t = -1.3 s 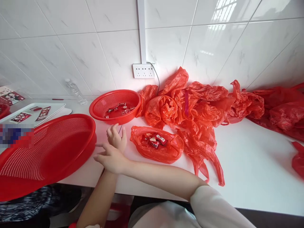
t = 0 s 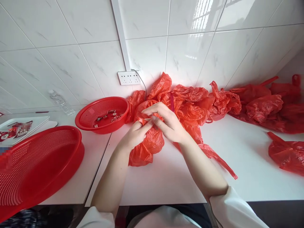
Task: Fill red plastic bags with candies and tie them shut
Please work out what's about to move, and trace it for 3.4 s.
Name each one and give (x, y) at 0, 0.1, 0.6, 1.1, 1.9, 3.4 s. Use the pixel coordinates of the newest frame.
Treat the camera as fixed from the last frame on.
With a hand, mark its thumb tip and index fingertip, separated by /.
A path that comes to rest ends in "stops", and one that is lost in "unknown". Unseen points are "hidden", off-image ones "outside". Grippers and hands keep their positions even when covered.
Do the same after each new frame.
red plastic bag: (146, 144) (145, 144) (145, 142) (149, 139) (154, 142) (274, 135)
red plastic bag: (203, 151) (203, 151) (203, 151) (203, 151) (203, 151) (163, 146)
left hand: (154, 122)/(154, 125) (150, 118)/(151, 125) (149, 120)/(153, 120) (145, 125)/(152, 122) (129, 140)/(128, 140) (147, 154)/(151, 148)
right hand: (155, 120)/(144, 116) (155, 122)/(148, 116) (164, 132)/(163, 134) (150, 120)/(143, 118) (149, 138)/(150, 133) (176, 135)/(173, 138)

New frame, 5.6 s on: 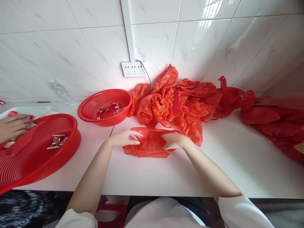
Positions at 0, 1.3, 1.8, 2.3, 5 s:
red plastic bag: (150, 143) (152, 148) (154, 149) hidden (150, 142)
red perforated plastic basket: (34, 149) (34, 149) (34, 149) (34, 149) (103, 108)
red perforated plastic basket: (105, 107) (138, 96) (154, 92) (160, 97) hidden
left hand: (139, 142)/(143, 136) (132, 139)/(138, 134) (131, 142)/(129, 145) unknown
right hand: (160, 148)/(161, 144) (159, 122)/(157, 119) (179, 119)/(176, 115) (184, 126)/(182, 123) unknown

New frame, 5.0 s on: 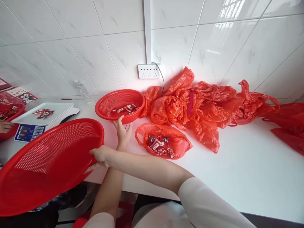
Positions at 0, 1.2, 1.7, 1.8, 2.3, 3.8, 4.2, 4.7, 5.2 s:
red plastic bag: (162, 142) (172, 128) (180, 140) (179, 139) (173, 139) (191, 158) (278, 156) outside hidden
red plastic bag: (207, 134) (207, 134) (207, 134) (207, 134) (207, 134) (207, 134) (207, 134) (207, 134) (227, 128)
left hand: (131, 123)/(124, 116) (171, 106)/(167, 89) (183, 108)/(178, 123) (181, 110)/(182, 121) (177, 115)/(183, 123) (165, 147)/(169, 144) (164, 146)/(166, 147) (164, 148)/(166, 148) (164, 145)/(166, 145)

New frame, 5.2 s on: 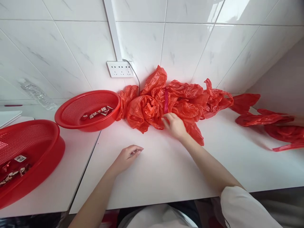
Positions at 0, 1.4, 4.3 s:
red plastic bag: (192, 130) (157, 140) (139, 152)
left hand: (141, 151)/(144, 151) (145, 126)/(145, 125) (127, 144)/(131, 139)
right hand: (164, 119)/(164, 115) (171, 132)/(170, 146) (155, 149)/(151, 149)

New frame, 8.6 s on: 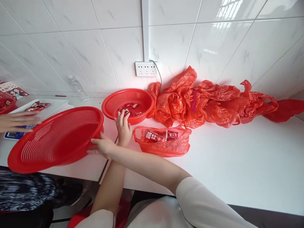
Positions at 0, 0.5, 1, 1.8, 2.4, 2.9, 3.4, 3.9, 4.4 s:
red plastic bag: (163, 141) (162, 141) (173, 117) (167, 135) (169, 137) (169, 141) (166, 146) (165, 150) (218, 149)
red perforated plastic basket: (57, 139) (78, 129) stops
left hand: (130, 124)/(130, 114) (139, 132)/(136, 135) (148, 87)/(143, 74) (169, 108)/(174, 114) (164, 122)/(170, 126) (160, 136)/(164, 136) (156, 150)/(156, 130) (161, 149)/(164, 147) (158, 144)/(160, 142)
right hand: (86, 144)/(85, 138) (174, 125)/(178, 118) (208, 84)/(212, 77) (182, 124)/(185, 122) (170, 123)/(163, 114) (186, 119)/(183, 115) (184, 129)/(183, 123) (168, 152)/(164, 144) (231, 143)/(230, 143)

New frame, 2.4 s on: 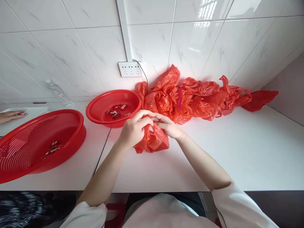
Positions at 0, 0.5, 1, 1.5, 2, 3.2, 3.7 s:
red plastic bag: (152, 138) (154, 141) (153, 147) (153, 150) (202, 144) (293, 129) hidden
left hand: (147, 123)/(153, 127) (145, 138)/(149, 137) (144, 152)/(143, 132) (150, 150)/(153, 148) (146, 145)/(149, 143) (150, 145)/(154, 136) (148, 145)/(151, 134)
right hand: (153, 124)/(146, 115) (169, 119)/(166, 114) (169, 128)/(169, 122) (157, 152)/(152, 145) (213, 137)/(212, 136) (236, 108)/(242, 105) unknown

